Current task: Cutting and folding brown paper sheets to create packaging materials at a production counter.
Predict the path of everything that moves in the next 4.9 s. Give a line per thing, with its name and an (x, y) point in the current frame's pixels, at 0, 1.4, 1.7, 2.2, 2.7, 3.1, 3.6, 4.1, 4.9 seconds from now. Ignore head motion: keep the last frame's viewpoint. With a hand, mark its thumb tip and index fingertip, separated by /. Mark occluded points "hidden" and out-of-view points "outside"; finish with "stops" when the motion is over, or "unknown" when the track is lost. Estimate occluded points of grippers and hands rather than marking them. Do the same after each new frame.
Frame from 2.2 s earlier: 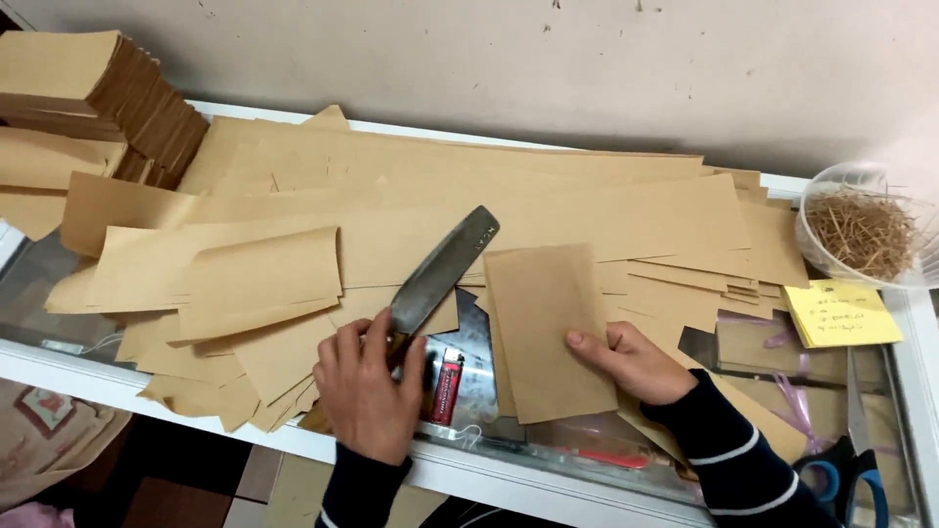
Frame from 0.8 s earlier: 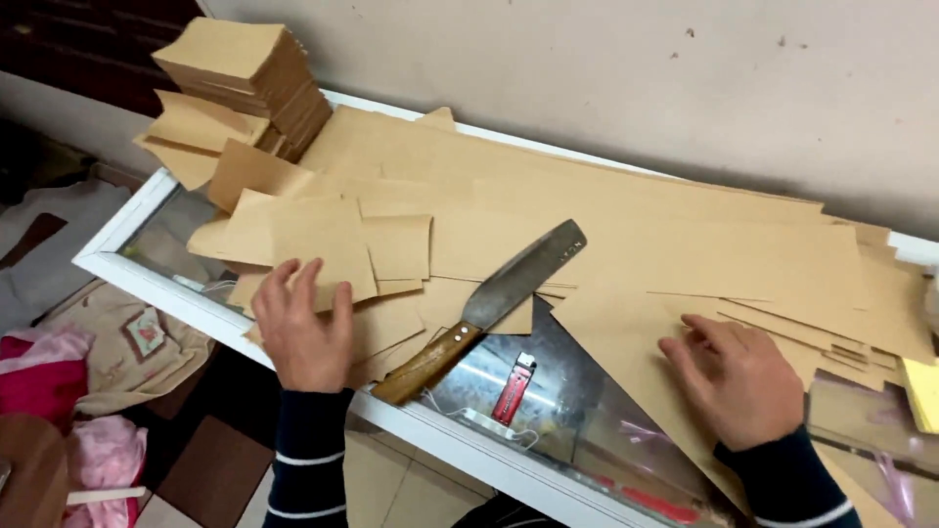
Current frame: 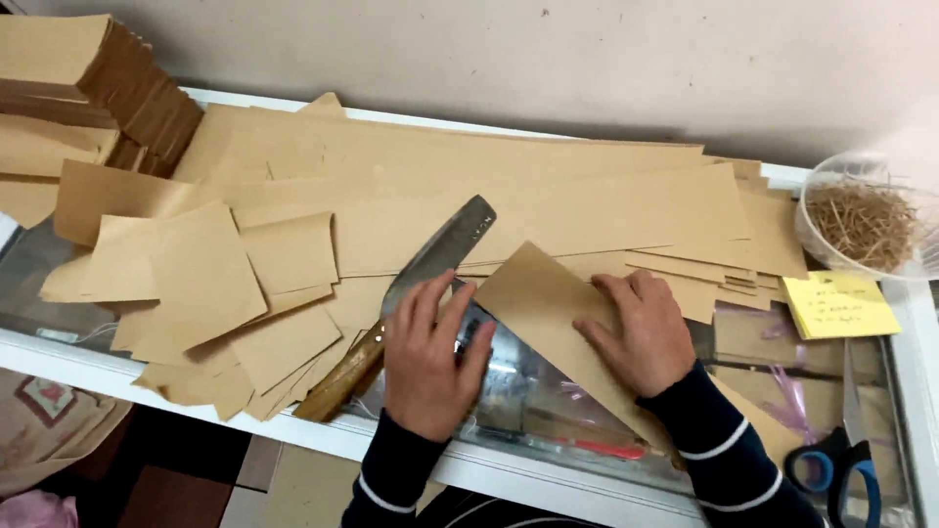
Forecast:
brown paper strip: (590, 345) (502, 316) (569, 358) (588, 367) (585, 369) (592, 372) (589, 375) stops
left hand: (486, 323)/(470, 287) (382, 289)/(394, 305) (497, 357)/(519, 301) (602, 414)/(642, 374) (636, 441)/(649, 392) (572, 392)/(566, 327) (538, 387)/(548, 336) stops
right hand: (578, 321)/(595, 281) (657, 367)/(657, 371) (653, 357)/(642, 350) (661, 368)/(659, 385) (656, 373)/(658, 391) (655, 379)/(667, 396) stops

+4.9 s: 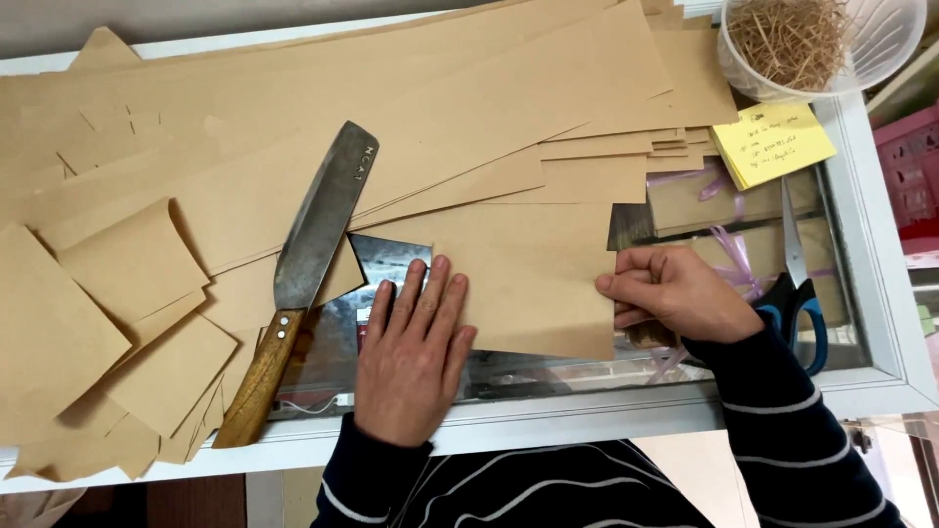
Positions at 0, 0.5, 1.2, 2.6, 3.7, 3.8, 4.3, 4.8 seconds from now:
red lighter: (362, 331) (362, 331) (362, 331) (362, 331) (347, 339) (351, 335) (369, 330) (369, 312)
brown paper strip: (524, 301) (524, 300) (528, 303) (517, 298) (476, 293) (474, 289) (456, 245) (444, 291)
left hand: (472, 331)/(462, 273) (471, 330)/(459, 268) (462, 334)/(457, 279) (449, 361)/(433, 301) (363, 347)/(333, 317) (365, 346)/(334, 317) (382, 345)/(343, 315) (379, 330)/(358, 314)
right hand: (597, 284)/(613, 297) (595, 283)/(614, 297) (600, 280)/(625, 295) (585, 258)/(606, 270) (428, 316)/(429, 295) (430, 312)/(432, 290) (420, 274)/(416, 246) (450, 313)/(439, 272)

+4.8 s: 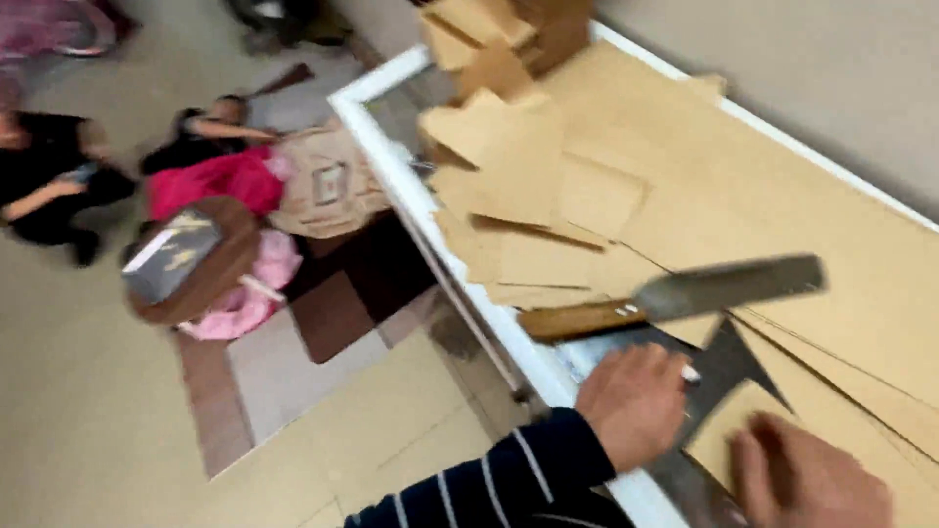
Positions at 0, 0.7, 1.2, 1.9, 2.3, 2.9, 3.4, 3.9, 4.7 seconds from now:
red lighter: (684, 377) (713, 380) (760, 403) (777, 381) (734, 434) (733, 446) (793, 371) (730, 453) (714, 396)
brown paper strip: (748, 433) (794, 472) (810, 473) (811, 494) (819, 496) (818, 497) (808, 496) (833, 500) (782, 498)
left hand: (685, 396)/(681, 370) (723, 401)/(732, 382) (747, 407)/(759, 397) (757, 392)/(777, 381) (716, 436)/(729, 431) (708, 445)/(725, 435) (767, 378)/(788, 362) (708, 455)/(724, 445) (698, 397)/(711, 352)
right hand: (732, 450)/(762, 418) (746, 437)/(749, 424) (754, 436)/(752, 426) (742, 436)/(740, 431) (752, 438)/(752, 431) (750, 442)/(751, 428) (738, 440)/(742, 430) (779, 440)/(778, 424) (787, 481)/(823, 446)

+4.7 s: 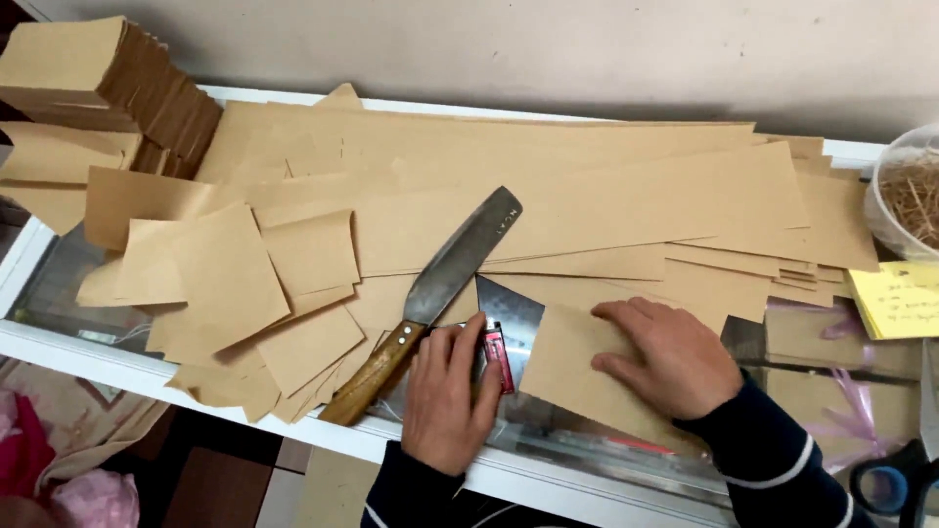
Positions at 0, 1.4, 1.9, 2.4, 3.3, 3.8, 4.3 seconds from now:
wooden-handled knife: (427, 301) (427, 301) (427, 301) (427, 301) (426, 302) (383, 334) (380, 381)
red lighter: (497, 359) (472, 364) stops
brown paper strip: (602, 374) (569, 411) (554, 366) (557, 378) (580, 326) (605, 310) (605, 307)
left hand: (495, 362)/(482, 317) (503, 369)/(506, 365) (493, 358)/(494, 360) (492, 356)/(497, 359) (431, 340)/(399, 310) (387, 384)/(348, 363) (372, 419)/(342, 398)
right hand: (595, 361)/(599, 313) (581, 407)/(590, 426) (564, 390)/(558, 395) (577, 398)/(576, 398) (586, 328)/(574, 330) (608, 302)/(592, 306) (611, 305)/(594, 311)

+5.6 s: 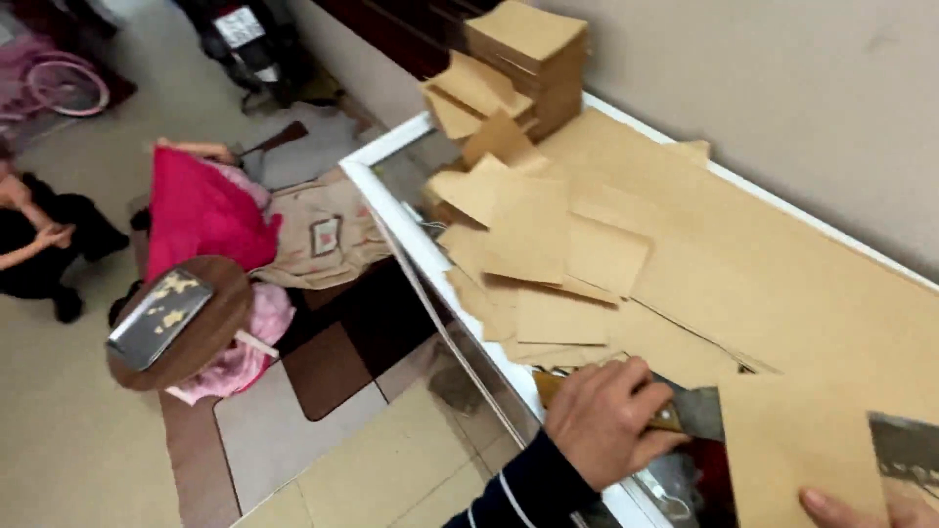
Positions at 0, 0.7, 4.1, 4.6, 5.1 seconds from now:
wooden-handled knife: (704, 414) (682, 389) (622, 375) (616, 364) (609, 369)
brown paper strip: (800, 455) (782, 465) hidden hidden (729, 407)
left hand: (692, 437)/(653, 407) (660, 413)/(636, 377) (595, 404)/(574, 375) (596, 390)/(575, 355) (580, 399)/(560, 367)
right hand: (797, 491)/(799, 481) (786, 472)/(765, 454) unknown

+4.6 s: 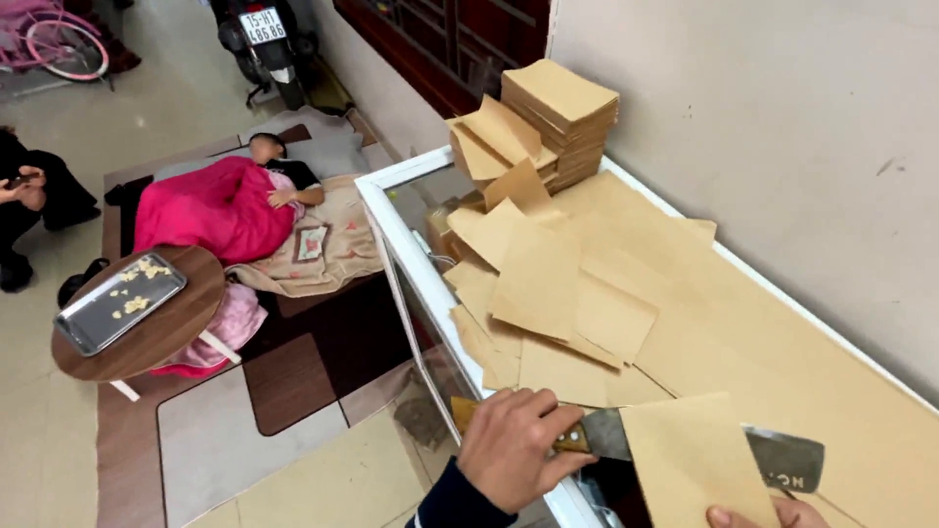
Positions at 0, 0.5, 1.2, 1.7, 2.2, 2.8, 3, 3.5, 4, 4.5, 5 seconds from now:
wooden-handled knife: (616, 434) (607, 437) (639, 455) (644, 476) (644, 475) (650, 480) (656, 488) (616, 470) (659, 495) (632, 480) (657, 493)
brown paper strip: hidden (716, 489) outside outside outside outside outside outside outside outside outside
left hand: (595, 458)/(576, 419) (576, 465)/(558, 428) (624, 481)/(610, 433) (626, 500)/(615, 455) (621, 495)/(613, 450) (627, 507)/(617, 456) (642, 511)/(631, 463) (594, 490)/(587, 442) (648, 517)/(639, 473) (607, 502)/(595, 456) (641, 526)/(634, 480)

